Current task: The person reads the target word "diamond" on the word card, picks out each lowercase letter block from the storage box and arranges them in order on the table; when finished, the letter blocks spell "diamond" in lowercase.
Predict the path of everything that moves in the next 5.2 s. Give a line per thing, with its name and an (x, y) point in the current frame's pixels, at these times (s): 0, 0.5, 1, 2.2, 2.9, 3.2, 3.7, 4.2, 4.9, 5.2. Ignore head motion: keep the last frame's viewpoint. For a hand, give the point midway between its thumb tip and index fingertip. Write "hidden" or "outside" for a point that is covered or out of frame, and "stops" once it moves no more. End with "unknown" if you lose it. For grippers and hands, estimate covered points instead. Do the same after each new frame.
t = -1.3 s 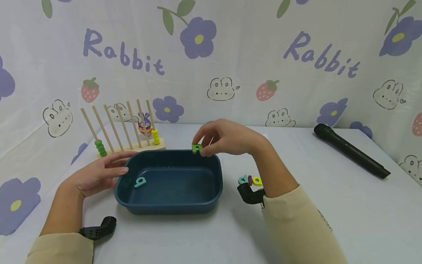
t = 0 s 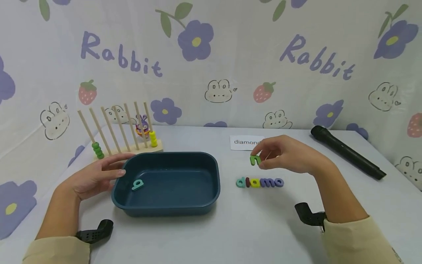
green letter n block: (255, 160) (273, 167) (282, 170) (289, 181) stops
right hand: (255, 160) (271, 165) (280, 169) (286, 178) (287, 178) (288, 171) (273, 151) (250, 144) (214, 144) (197, 148)

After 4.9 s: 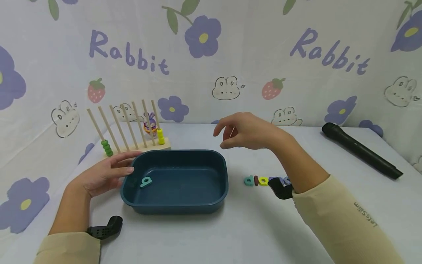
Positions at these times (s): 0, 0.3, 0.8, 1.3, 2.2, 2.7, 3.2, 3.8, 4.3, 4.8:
teal letter d block: (146, 181) (146, 181) (146, 181) (146, 181) (146, 181) (146, 181) (147, 184) (152, 173) (158, 164) (168, 144)
right hand: (222, 142) (205, 146) (181, 148) (167, 152) (159, 166) (155, 176) (156, 180) (160, 171) (163, 163) (174, 143)

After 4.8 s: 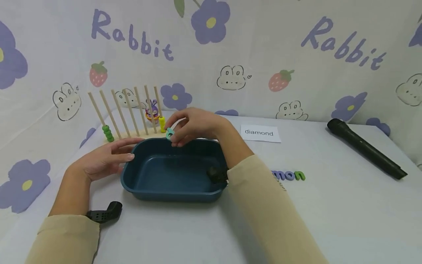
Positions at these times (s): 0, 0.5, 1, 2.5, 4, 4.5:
teal letter d block: (170, 133) (189, 127) (215, 125) (263, 134) (313, 168) (312, 175)
right hand: (176, 133) (194, 128) (219, 126) (264, 136) (309, 165) (308, 172)

